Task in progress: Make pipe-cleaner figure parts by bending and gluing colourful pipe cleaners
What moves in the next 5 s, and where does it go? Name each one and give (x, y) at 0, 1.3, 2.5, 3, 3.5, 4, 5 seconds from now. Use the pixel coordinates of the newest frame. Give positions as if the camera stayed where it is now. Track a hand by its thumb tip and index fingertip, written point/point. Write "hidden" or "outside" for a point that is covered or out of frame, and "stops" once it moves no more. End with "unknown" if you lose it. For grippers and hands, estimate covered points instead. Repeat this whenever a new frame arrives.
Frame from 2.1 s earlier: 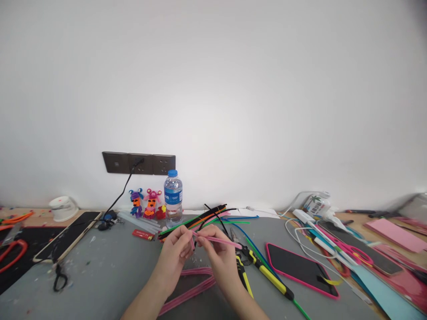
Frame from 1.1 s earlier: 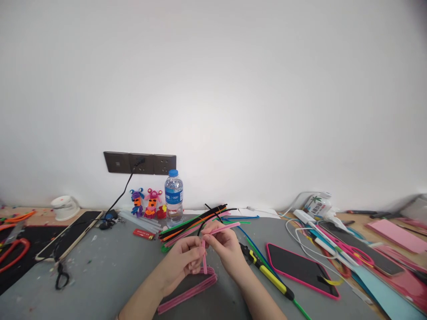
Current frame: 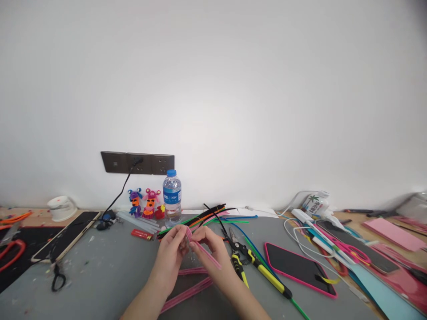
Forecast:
folded pink pipe cleaner: (198, 245) (207, 231) (202, 240) (202, 239) (196, 242) (192, 241) (200, 236)
left hand: (187, 225)/(185, 239) (197, 238)/(199, 237) (205, 253)/(198, 263) (204, 250)/(192, 260) (192, 230)/(187, 246) (189, 229)/(187, 240) (195, 235)/(195, 241)
right hand: (192, 242)/(195, 248) (206, 231)/(206, 234) (197, 246)/(202, 249) (200, 234)/(204, 239) (200, 243)/(199, 252) (198, 247)/(187, 245) (206, 236)/(202, 242)

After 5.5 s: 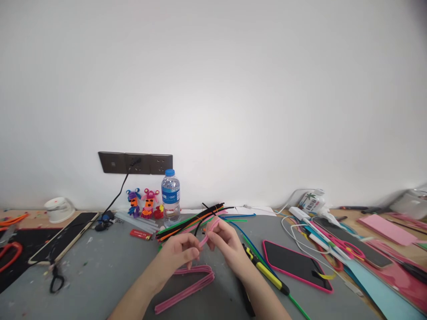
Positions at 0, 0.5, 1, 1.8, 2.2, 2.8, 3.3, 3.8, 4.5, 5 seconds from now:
folded pink pipe cleaner: (204, 241) (200, 245) (200, 248) (201, 253) (199, 250) (193, 236) (191, 238) (191, 239) (197, 236) (196, 234)
left hand: (201, 245)/(201, 251) (205, 255)/(197, 262) (203, 251)/(200, 261) (205, 250)/(204, 262) (201, 243)/(196, 255) (193, 230)/(193, 240) (191, 230)/(191, 236) (191, 228)/(188, 238) (193, 237)/(196, 240) (190, 234)/(193, 238)
right hand: (208, 232)/(209, 240) (197, 248)/(201, 251) (201, 245)/(202, 248) (201, 245)/(203, 246) (201, 235)/(203, 240) (202, 236)/(198, 243) (198, 239)/(196, 247) (196, 245)/(190, 244) (205, 231)/(203, 239) (203, 233)/(203, 240)

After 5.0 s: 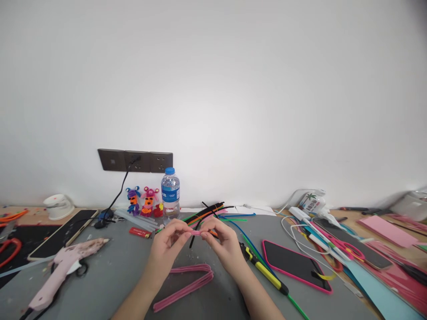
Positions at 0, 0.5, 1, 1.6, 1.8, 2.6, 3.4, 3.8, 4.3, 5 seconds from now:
folded pink pipe cleaner: (195, 233) (192, 235) (184, 227) (180, 225) (185, 228) (190, 234) (189, 236) (188, 234) (186, 225) (184, 225)
folded pink pipe cleaner: hidden hidden (184, 267) (196, 229) (223, 226) (214, 248) (223, 253) (219, 247) (208, 223) (196, 230)
left hand: (189, 232)/(193, 236) (191, 232)/(190, 234) (187, 227)/(184, 219) (183, 224)/(182, 228) (186, 228)/(185, 230) (193, 236)/(193, 236) (191, 234)/(191, 240) (193, 232)/(191, 237) (189, 227)/(189, 225) (189, 227)/(188, 226)
right hand: (202, 231)/(202, 238) (198, 233)/(196, 239) (194, 269)/(181, 266) (201, 232)/(198, 239) (204, 225)/(201, 228) (198, 232)/(200, 236) (201, 233)/(200, 238) (195, 236)/(199, 239) (209, 220)/(214, 240) (198, 229)/(206, 246)

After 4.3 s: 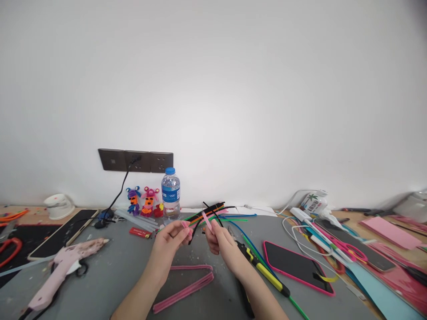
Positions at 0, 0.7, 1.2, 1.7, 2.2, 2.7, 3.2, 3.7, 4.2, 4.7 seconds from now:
folded pink pipe cleaner: (186, 226) (184, 225) (184, 225) (185, 227) (184, 227) (185, 230) (187, 232) (190, 237) (191, 240) (195, 271)
folded pink pipe cleaner: (208, 223) (196, 231) (195, 234) (197, 237) (196, 237) (196, 238) (196, 241) (197, 246) (196, 248) (204, 230)
left hand: (190, 227)/(190, 226) (189, 227)/(188, 226) (187, 225)/(186, 225) (188, 226)/(187, 227) (189, 225)/(188, 231) (190, 228)/(190, 234) (192, 229)/(189, 239) (197, 235)/(193, 245) (198, 239)/(193, 249) (201, 261)/(200, 267)
right hand: (210, 221)/(214, 241) (198, 230)/(207, 247) (196, 233)/(205, 252) (195, 236)/(207, 254) (195, 237)/(195, 240) (196, 237)/(195, 243) (196, 238)/(195, 246) (197, 246)/(196, 254) (198, 247)/(195, 256) (206, 232)/(207, 235)

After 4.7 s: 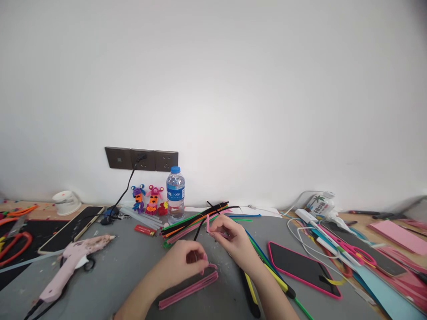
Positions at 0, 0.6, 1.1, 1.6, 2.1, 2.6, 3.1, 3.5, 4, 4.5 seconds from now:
folded pink pipe cleaner: (201, 269) (197, 277) stops
folded pink pipe cleaner: (209, 229) (205, 235) (202, 236) (210, 227) (211, 232) (208, 237) (216, 235) (212, 234) (216, 232) (216, 232)
left hand: (206, 260)/(205, 266) (205, 252)/(203, 251) (198, 230)/(191, 239) (200, 229)/(194, 240) (206, 237)/(198, 246) (213, 265)/(203, 270) (206, 240)/(203, 246) (207, 244)/(203, 248) (202, 241)/(200, 235) (200, 239)/(204, 242)
right hand: (211, 231)/(212, 234) (209, 236)/(209, 240) (208, 236)/(208, 239) (211, 226)/(201, 234) (210, 226)/(213, 245) (202, 241)/(209, 258) (210, 238)/(215, 239) (206, 240)/(208, 238) (208, 234)/(210, 236) (208, 234)/(209, 236)

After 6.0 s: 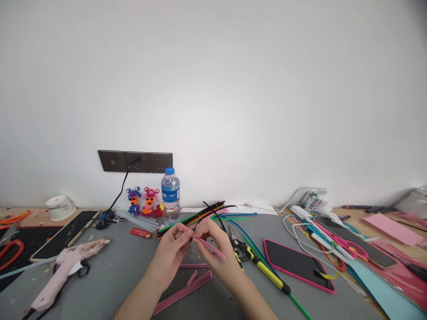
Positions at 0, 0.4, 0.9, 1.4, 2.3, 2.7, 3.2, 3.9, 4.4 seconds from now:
folded pink pipe cleaner: (203, 242) (204, 241) (204, 248) (206, 249) (205, 231) stops
left hand: (192, 230)/(185, 232) (191, 230)/(180, 238) (199, 256)/(170, 250) (206, 261)/(184, 254) (195, 243)/(198, 257) (196, 240)/(198, 239) (194, 237)/(197, 239) (196, 239)/(197, 244) (191, 238)/(195, 240)
right hand: (196, 237)/(197, 244) (196, 237)/(198, 245) (197, 260)/(202, 258) (203, 256)/(206, 250) (203, 234)/(207, 233) (201, 235)/(205, 233) (200, 233)/(205, 231) (199, 234)/(205, 233) (199, 232)/(203, 236)

